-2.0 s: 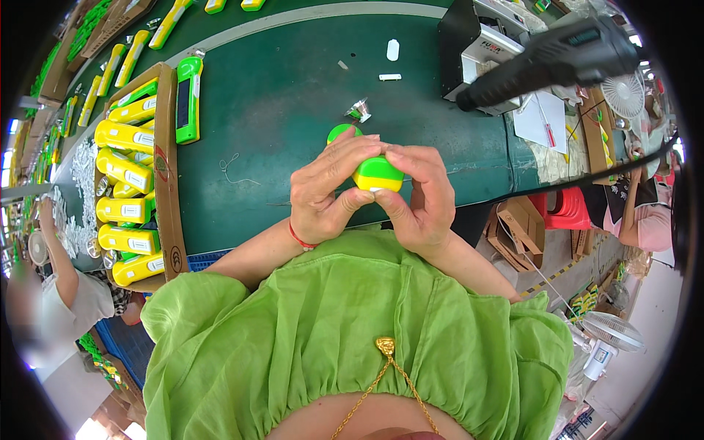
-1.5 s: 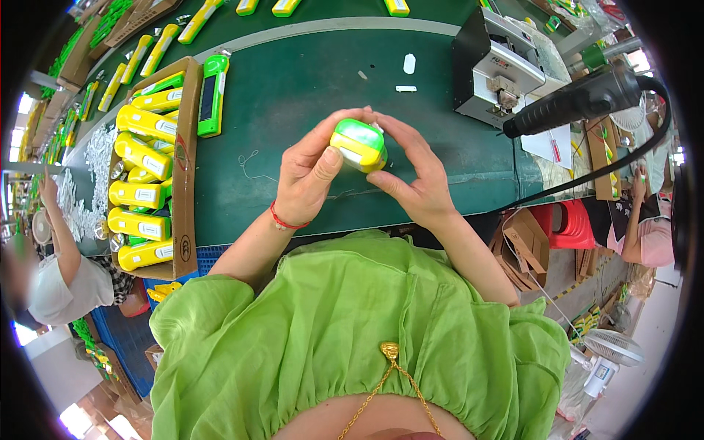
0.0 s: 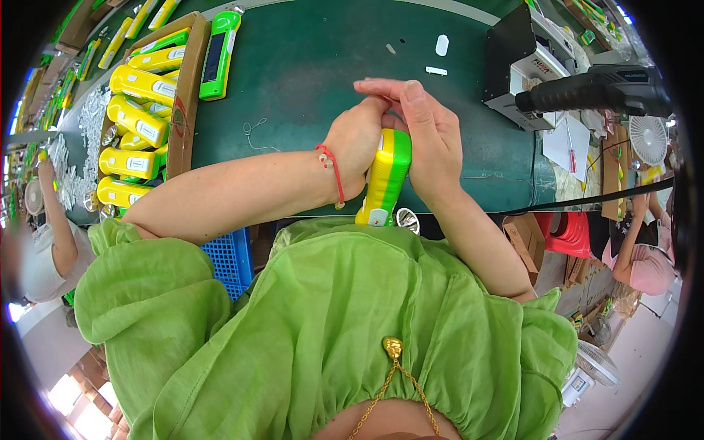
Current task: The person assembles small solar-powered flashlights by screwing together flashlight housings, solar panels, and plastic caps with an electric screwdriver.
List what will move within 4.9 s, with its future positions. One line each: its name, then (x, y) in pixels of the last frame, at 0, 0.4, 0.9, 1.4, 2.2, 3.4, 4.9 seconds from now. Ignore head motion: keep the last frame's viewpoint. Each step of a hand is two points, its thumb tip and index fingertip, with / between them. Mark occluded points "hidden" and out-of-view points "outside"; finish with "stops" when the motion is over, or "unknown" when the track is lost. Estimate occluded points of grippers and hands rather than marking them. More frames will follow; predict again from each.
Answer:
yellow and green flashlight: (385, 176) (391, 172) (385, 164) (385, 166) (334, 108) (380, 37) hidden
black electric screwdriver: (594, 92) (594, 92) (594, 92) (594, 92) (594, 92) (594, 92) (619, 67)
left hand: (390, 97)/(407, 114) (397, 95)/(417, 108) (383, 82)/(403, 87) (392, 90)/(408, 94) (283, 68)/(347, 86) (379, 55)/(392, 15) (156, 0)/outside
right hand: (413, 85)/(370, 86) (424, 88)/(380, 93) (423, 55)/(370, 75) (420, 64)/(381, 80) (344, 141)/(363, 89) (391, 71)/(411, 31) (542, 102)/(580, 91)

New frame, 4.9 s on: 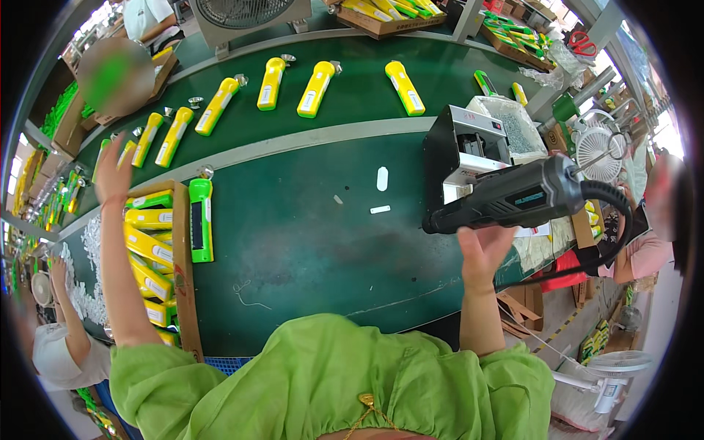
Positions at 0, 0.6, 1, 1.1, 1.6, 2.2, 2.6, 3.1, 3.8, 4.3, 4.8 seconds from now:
black electric screwdriver: (508, 198) (587, 275) (568, 227) (560, 217) (522, 237) (529, 255) (531, 266) (529, 259) (543, 240) (532, 237) (537, 249)
yellow and green flashlight: (405, 88) (409, 83) (376, 201) (347, 220) (187, 215) (185, 203) (174, 205) (131, 221) hidden hidden hidden
green flashlight with solar panel: (201, 220) (201, 220) (201, 220) (201, 220) (201, 220) (197, 244) (205, 213) (153, 214) hidden hidden hidden
yellow and green flashlight: (316, 89) (316, 89) (316, 89) (316, 89) (316, 89) (316, 89) (316, 89) (316, 89) (327, 77) (313, 81) (258, 184)
yellow and green flashlight: (271, 84) (271, 84) (271, 84) (271, 84) (271, 84) (271, 84) (271, 84) (271, 84) (271, 84) (293, 72) (236, 175)
left hand: (135, 156)/(127, 138) (410, 100)/(422, 96) (370, 220)/(383, 205) (354, 242)/(366, 228) (217, 242)/(219, 239) (202, 235)/(205, 234) (201, 211)/(206, 209) (169, 233)/(163, 192) (327, 86)/(334, 86) (318, 96)/(306, 66) (262, 218)/(246, 166)
right hand: (461, 225)/(501, 187) (561, 297)/(593, 237) (521, 227)/(546, 187) (516, 222)/(543, 181) (495, 239)/(513, 192) (504, 253)/(524, 209) (505, 265)/(526, 219) (494, 260)/(521, 213) (503, 238)/(542, 212) (481, 238)/(517, 210) (490, 250)/(528, 214)

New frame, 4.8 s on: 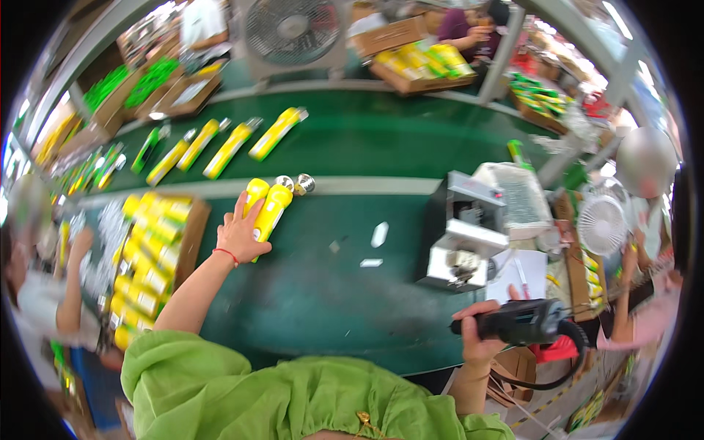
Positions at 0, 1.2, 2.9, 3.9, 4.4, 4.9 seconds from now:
black electric screwdriver: (513, 322) (553, 271) (501, 276) (516, 250) (519, 314) (512, 315)
yellow and green flashlight: (269, 218) (244, 257) stops
yellow and green flashlight: (252, 205) (224, 256) stops
yellow and green solar flashlight: (277, 133) (364, 267) (382, 314) (393, 308) stops
left hand: (267, 249)/(263, 199) (357, 282)/(368, 250) (422, 334)/(416, 312) (376, 322)/(387, 293) (372, 316)/(389, 290) (360, 320)/(379, 289)
right hand: (467, 317)/(514, 286) (511, 266)/(547, 230) (446, 283)/(480, 260) (498, 241)/(525, 209) (473, 300)/(514, 276) (455, 304)/(494, 286)

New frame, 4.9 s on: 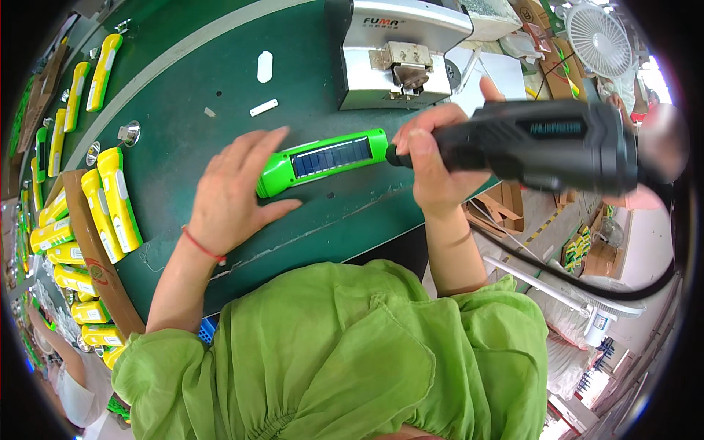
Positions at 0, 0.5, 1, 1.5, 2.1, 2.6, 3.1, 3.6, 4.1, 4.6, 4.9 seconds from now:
black electric screwdriver: (523, 143) (565, 81) (498, 39) (487, 43) (533, 89) (509, 28) (511, 140) (508, 152) (514, 189) (568, 133) (548, 59)
yellow and green solar flashlight: (323, 161) (366, 145) (387, 139) (378, 147) (381, 145) (377, 134) (369, 134) (376, 131) stops
left hand: (281, 195)/(285, 141) (319, 181)/(323, 136) (356, 172)/(346, 129) (360, 173)/(349, 133) (357, 173)/(346, 132) (339, 164)/(333, 123) (344, 161)/(339, 120) (343, 160)/(336, 118) (345, 182)/(358, 147) (334, 165)/(331, 123) (326, 160)/(326, 118)
right hand: (413, 130)/(476, 91) (517, 46)/(550, 20) (464, 22)/(452, 15) (385, 62)/(421, 39) (446, 69)/(516, 29) (469, 17)/outside (425, 113)/(512, 49) (426, 138)/(496, 68) (428, 174)/(500, 104) (528, 88)/(586, 63) (495, 28)/(523, 15)

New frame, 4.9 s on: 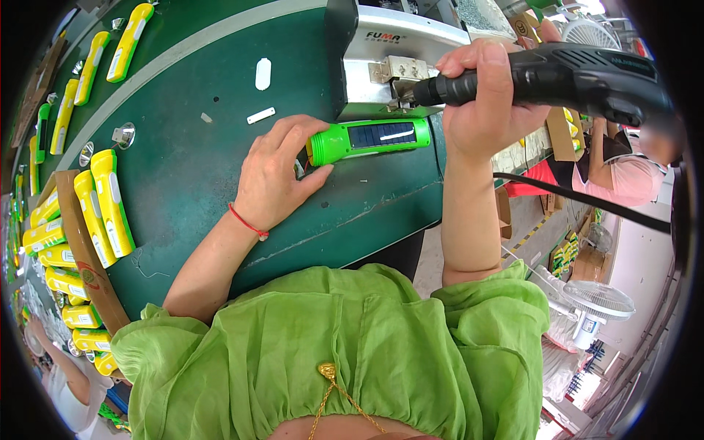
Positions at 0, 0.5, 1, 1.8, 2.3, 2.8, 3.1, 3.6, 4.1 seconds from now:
black electric screwdriver: (544, 79) (535, 63) (511, 41) (513, 128) (495, 159) (463, 122) (537, 184) (515, 174) (491, 143)
yellow and green solar flashlight: (368, 140) (369, 138) (370, 137) (362, 140) (353, 142) (361, 145) (243, 181) (127, 133) (145, 78)
left hand: (322, 169)/(324, 128) (322, 166)/(322, 127) (322, 164)/(321, 127) (327, 166)/(327, 126) (335, 170)/(335, 129) (350, 173)/(349, 135) (242, 208)/(235, 167) (142, 156)/(123, 136) (154, 92)/(139, 69)
right hand: (496, 49)/(523, 37) (493, 36)/(539, 7) (461, 9)/outside (415, 101)/(477, 50) (385, 129)/(452, 81) (403, 114)/(444, 71) (505, 163)/(506, 112) (435, 168)/(497, 99) (399, 146)/(466, 79)

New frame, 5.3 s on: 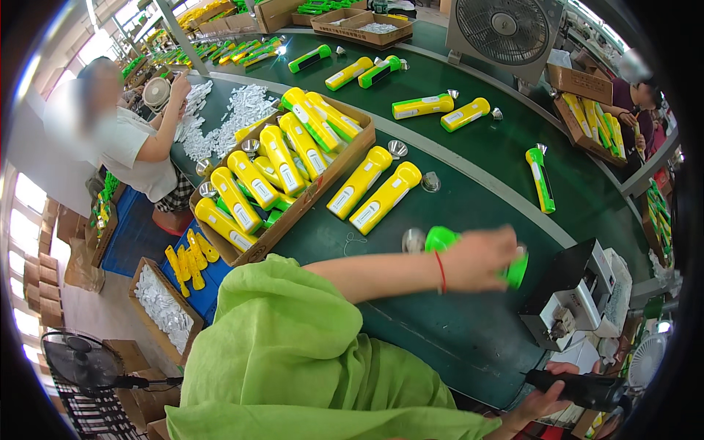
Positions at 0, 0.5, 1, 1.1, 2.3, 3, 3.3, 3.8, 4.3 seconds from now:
black electric screwdriver: (581, 389) (595, 391) (618, 365) (618, 363) (586, 354) (614, 374) (617, 342) (594, 370) (576, 377)
yellow and green solar flashlight: (476, 255) (473, 313) (474, 313) (475, 313) (482, 319) (492, 313) stops
left hand: (495, 287)/(517, 255) (484, 351)/(500, 327) (483, 346)/(503, 327) (484, 347)/(504, 327) (494, 353)/(509, 331) (497, 337)/(513, 315) (497, 339)/(512, 316) unknown
right hand: (565, 378)/(593, 359) (581, 369)/(605, 355) (612, 339)/(640, 336) (612, 338)/(639, 335) (556, 326)/(582, 326) (609, 349)/(636, 348) (598, 317)/(606, 316) (574, 344)/(604, 335) (553, 341)/(582, 343)

